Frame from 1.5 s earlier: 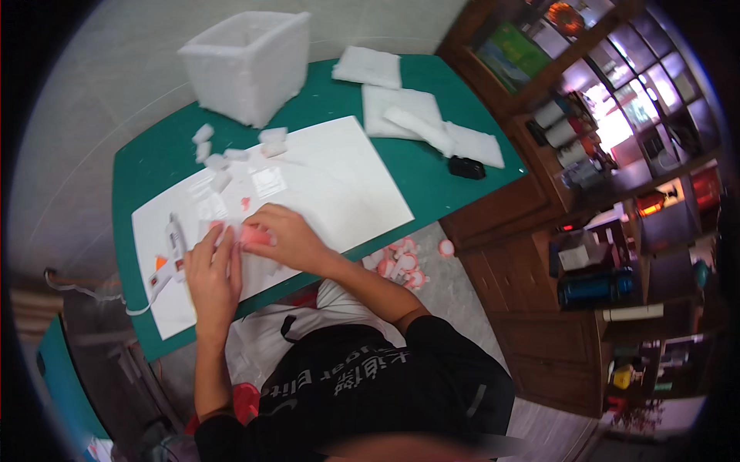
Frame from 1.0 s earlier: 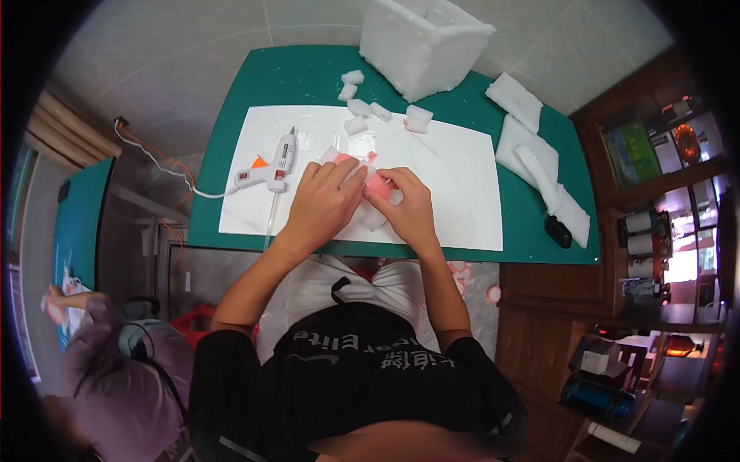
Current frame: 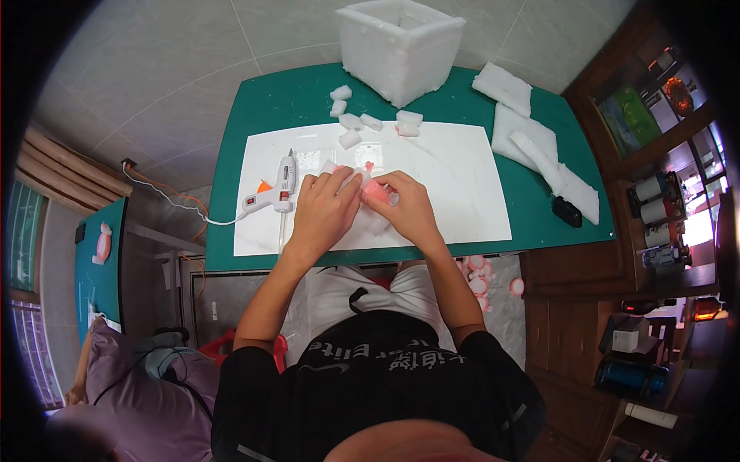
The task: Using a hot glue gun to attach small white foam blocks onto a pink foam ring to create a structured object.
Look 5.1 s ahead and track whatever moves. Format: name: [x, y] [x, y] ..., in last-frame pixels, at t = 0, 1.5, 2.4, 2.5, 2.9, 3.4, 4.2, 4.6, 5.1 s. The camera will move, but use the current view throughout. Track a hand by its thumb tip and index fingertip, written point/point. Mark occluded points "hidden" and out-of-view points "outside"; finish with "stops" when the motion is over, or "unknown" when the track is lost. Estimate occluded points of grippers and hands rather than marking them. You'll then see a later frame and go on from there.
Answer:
pink foam ring with white blocks: [365, 191] [373, 197] [367, 191] [365, 192] [363, 196] [362, 196] [356, 193] [359, 198] [442, 234]
left hand: [355, 194]/[359, 176] [355, 204]/[360, 188] [351, 198]/[353, 181] [351, 202]/[352, 183] [347, 212]/[351, 190] [348, 210]/[352, 191] [335, 202]/[345, 187] [331, 199]/[346, 189] [393, 192]/[429, 194]
right hand: [365, 200]/[374, 184] [411, 180]/[389, 186] [411, 191]/[390, 193] [412, 190]/[390, 193] [409, 193]/[390, 195] [407, 196]/[389, 195] [419, 189]/[392, 192] [426, 186]/[397, 187] [489, 225]/[447, 208]

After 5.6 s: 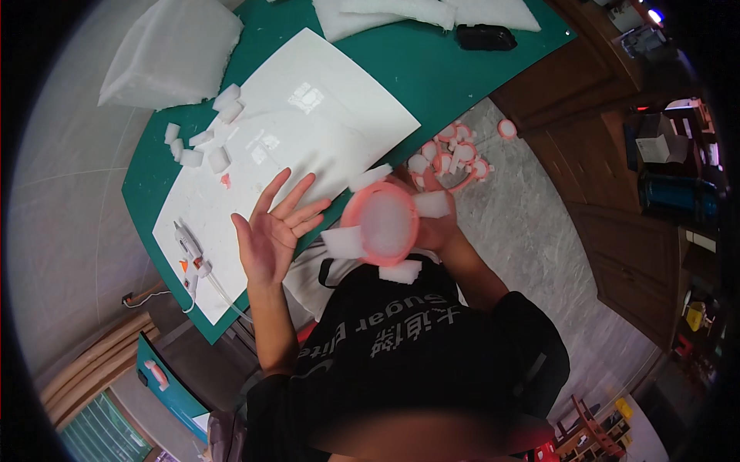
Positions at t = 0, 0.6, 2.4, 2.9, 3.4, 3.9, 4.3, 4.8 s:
pink foam ring with white blocks: [383, 223] [519, 139] hidden hidden hidden hidden hidden hidden
pink foam ring with white blocks: [157, 374] [157, 374] [157, 374] [157, 374] [157, 374] [153, 380] [119, 337] [238, 216]
left hand: [227, 214]/[289, 171] [286, 214]/[304, 199] [165, 367]/[161, 366] [159, 364]/[164, 377] [157, 359]/[155, 363] [161, 379]/[154, 376] [138, 342]/[131, 338] [246, 247]/[236, 239]
right hand: [434, 163]/[377, 172] [548, 152]/[530, 123] [429, 182]/[431, 189] [423, 192]/[427, 194] [413, 203]/[419, 199] [412, 192]/[416, 189] [403, 183]/[412, 174] [377, 219]/[378, 204]

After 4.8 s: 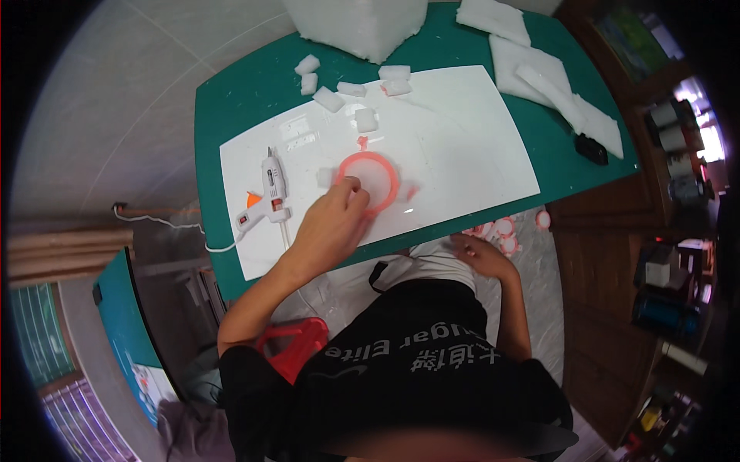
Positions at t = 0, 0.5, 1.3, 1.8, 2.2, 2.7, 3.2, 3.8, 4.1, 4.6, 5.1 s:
white hot glue gun: [272, 191] [272, 191] [272, 191] [272, 191] [272, 191] [270, 190] [292, 224] [305, 220] [302, 215] [308, 213] [311, 208]
left hand: [358, 215]/[357, 201] [357, 243]/[340, 215] [387, 253]/[372, 214] [282, 251]/[263, 227] [258, 232]/[247, 202] [254, 220]/[251, 190] [276, 266]/[269, 233] [287, 258]/[284, 236] [284, 253]/[277, 229] [282, 251]/[279, 223] [283, 246]/[278, 223]
right hand: [454, 249]/[455, 237] [423, 184]/[422, 168] [393, 205]/[406, 142] [395, 204]/[406, 151] [395, 204]/[397, 166] [394, 206]/[394, 171] [392, 207]/[392, 174] [392, 206]/[389, 177] [393, 208]/[389, 179] [394, 209]/[389, 182] [399, 210]/[388, 183]

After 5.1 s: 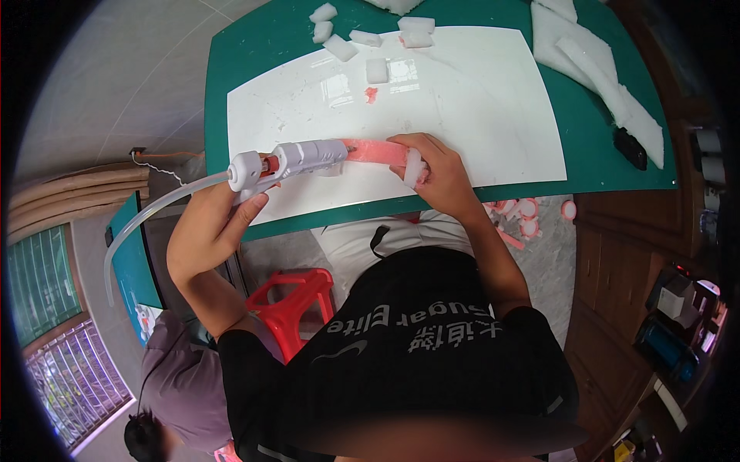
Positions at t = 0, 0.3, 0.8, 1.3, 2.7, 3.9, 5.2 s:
white hot glue gun: [293, 161] [293, 159] [283, 162] [278, 160] [272, 152] [302, 110] [302, 110]
small white foam block: [340, 49] [340, 49] [340, 49] [340, 49] [340, 49] [340, 49] [344, 150]
left hand: [262, 199]/[261, 174] [263, 196]/[262, 171] [253, 202]/[252, 175] [251, 196]/[252, 170] [253, 189]/[254, 167] [270, 158]/[276, 131] [338, 180]/[353, 130]

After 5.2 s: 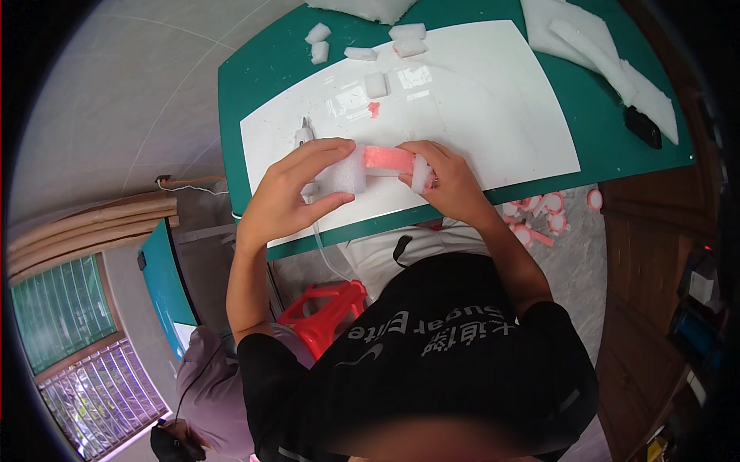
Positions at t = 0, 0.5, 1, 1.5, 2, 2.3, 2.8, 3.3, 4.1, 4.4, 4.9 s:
pink foam ring with white blocks: [383, 159] [383, 160] [383, 160] [384, 161] [383, 161] [384, 160] [384, 160] [384, 159] [380, 159] [374, 160] [411, 153]
small white foam block: [349, 169] [349, 169] [349, 168] [348, 170] [347, 168] [349, 168] [350, 168] [350, 168] [342, 168] [331, 169] hidden
left hand: [348, 198]/[355, 149] [347, 200]/[356, 147] [346, 199]/[357, 146] [343, 201]/[356, 148] [347, 200]/[357, 146] [344, 198]/[355, 147] [346, 198]/[357, 146] [347, 197]/[359, 145] [342, 193]/[347, 142] [333, 197]/[324, 130] [333, 190]/[324, 123]
right hand: [403, 177]/[402, 147] [405, 178]/[401, 149] [403, 179]/[402, 149] [413, 180]/[400, 150] [414, 182]/[401, 150] [415, 182]/[400, 150] [405, 179]/[402, 148] [404, 179]/[403, 149] [412, 181]/[396, 131] [409, 178]/[399, 120] [415, 166]/[409, 116]

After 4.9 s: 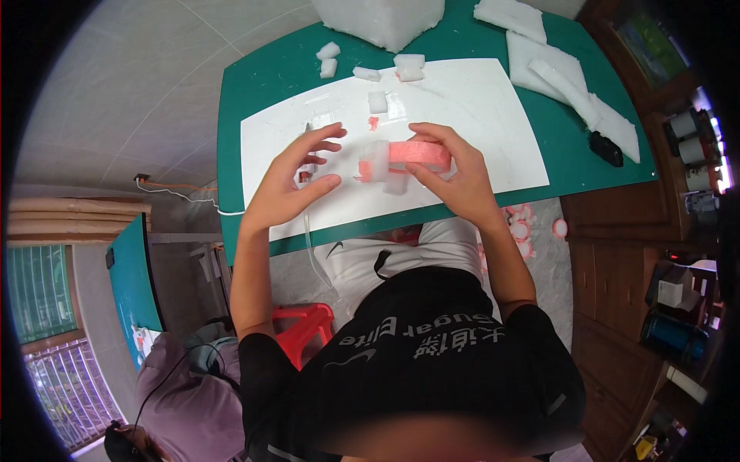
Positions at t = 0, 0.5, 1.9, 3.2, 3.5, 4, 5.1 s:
pink foam ring with white blocks: [410, 157] [387, 163] [376, 165] hidden hidden [374, 167] [375, 164]
white hot glue gun: [306, 165] [306, 165] [288, 188] [311, 207] [299, 208] [293, 163] [297, 158]
small white foam block: [367, 74] [367, 74] [367, 74] [367, 74] [367, 74] [367, 74] [344, 76]
left hand: [338, 183]/[338, 123] [359, 166]/[368, 129] [285, 205]/[279, 184] [298, 229]/[297, 209] [291, 219]/[292, 197] [279, 193]/[280, 165] [338, 78]/[345, 68]
right hand: [412, 168]/[413, 125] [394, 176]/[386, 136] [396, 184]/[396, 152] unknown

